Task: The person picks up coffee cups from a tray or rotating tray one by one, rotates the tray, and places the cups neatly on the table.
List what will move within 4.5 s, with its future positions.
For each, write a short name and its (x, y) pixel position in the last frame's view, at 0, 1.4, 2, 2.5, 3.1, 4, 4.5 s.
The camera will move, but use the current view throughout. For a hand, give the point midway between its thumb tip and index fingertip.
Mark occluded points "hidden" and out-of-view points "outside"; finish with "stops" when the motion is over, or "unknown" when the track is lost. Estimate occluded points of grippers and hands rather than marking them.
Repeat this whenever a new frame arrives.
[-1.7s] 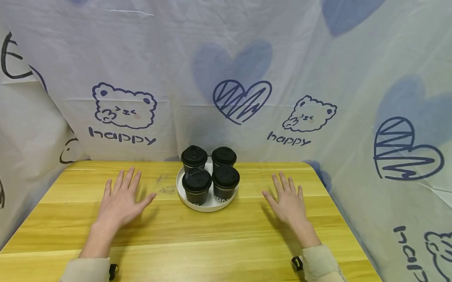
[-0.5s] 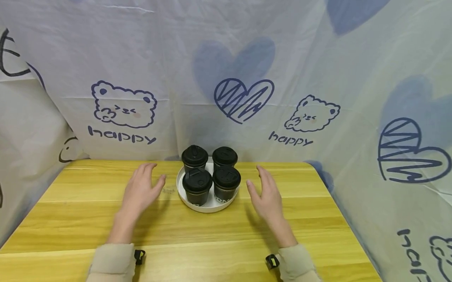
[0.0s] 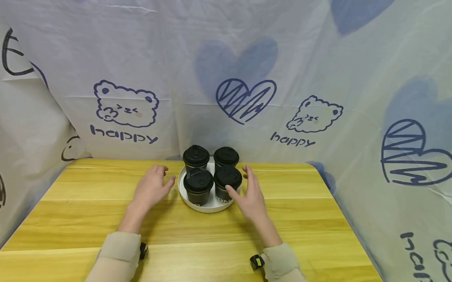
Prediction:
black lidded coffee cup: (227, 183) (227, 183) (228, 183) (230, 180) (235, 173) (254, 169) (262, 169)
left hand: (172, 172) (180, 180) stops
right hand: (235, 173) (227, 179) (228, 179) (230, 176) (235, 171) (252, 167) (260, 167)

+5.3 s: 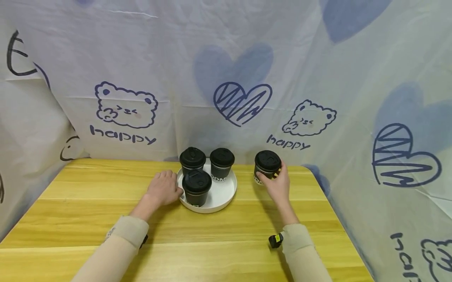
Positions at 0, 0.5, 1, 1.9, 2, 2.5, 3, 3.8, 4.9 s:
black lidded coffee cup: (267, 167) (276, 167) (283, 168) (293, 172) stops
right hand: (264, 164) (273, 164) (279, 165) (290, 169) (290, 169) (292, 166) (286, 156) (257, 158) (234, 177)

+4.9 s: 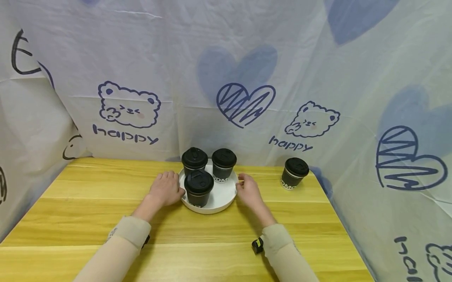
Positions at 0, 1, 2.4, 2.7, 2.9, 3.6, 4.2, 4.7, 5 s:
black lidded coffee cup: (223, 165) (223, 165) (226, 168) (226, 169) (227, 170) (227, 171) stops
black lidded coffee cup: (199, 190) (199, 190) (194, 187) (193, 186) (192, 185) (190, 184) (190, 183) (188, 180) (188, 179)
black lidded coffee cup: (195, 162) (195, 162) (198, 160) (199, 159) (200, 159) (201, 159) stops

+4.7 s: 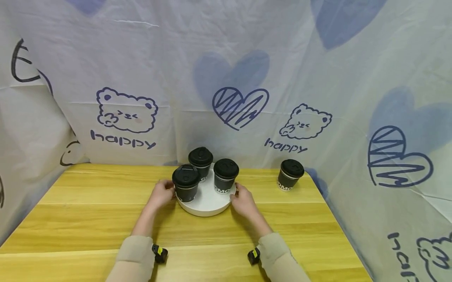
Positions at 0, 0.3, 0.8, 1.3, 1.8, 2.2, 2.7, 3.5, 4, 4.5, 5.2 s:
right hand: (231, 185) (233, 185) (236, 180) (234, 181) (234, 182) (234, 184) (233, 187) (234, 181) (228, 179) (224, 179) (224, 180)

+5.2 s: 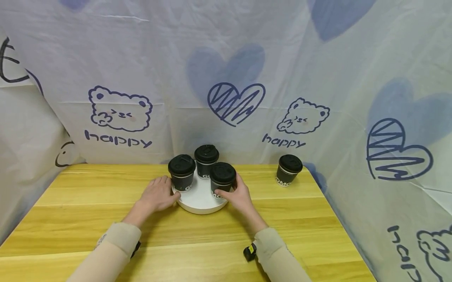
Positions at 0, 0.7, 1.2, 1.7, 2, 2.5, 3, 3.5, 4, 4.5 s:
black lidded coffee cup: (222, 180) (223, 180) (225, 176) (229, 173) (233, 172) (243, 169) (251, 169) (257, 172) (260, 173) (262, 171)
right hand: (222, 178) (222, 178) (223, 175) (227, 173) (231, 171) (239, 169) (247, 170) (253, 171) (256, 171) (259, 169)

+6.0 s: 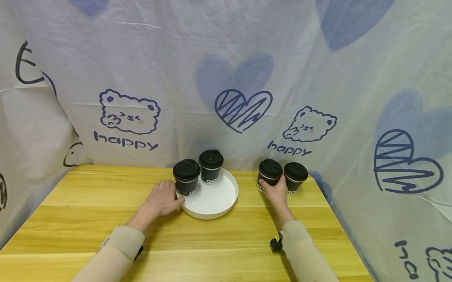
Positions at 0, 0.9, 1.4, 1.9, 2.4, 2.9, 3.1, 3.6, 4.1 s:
right hand: (266, 174) (269, 178) (273, 175) (256, 172) (242, 180) (235, 187) stops

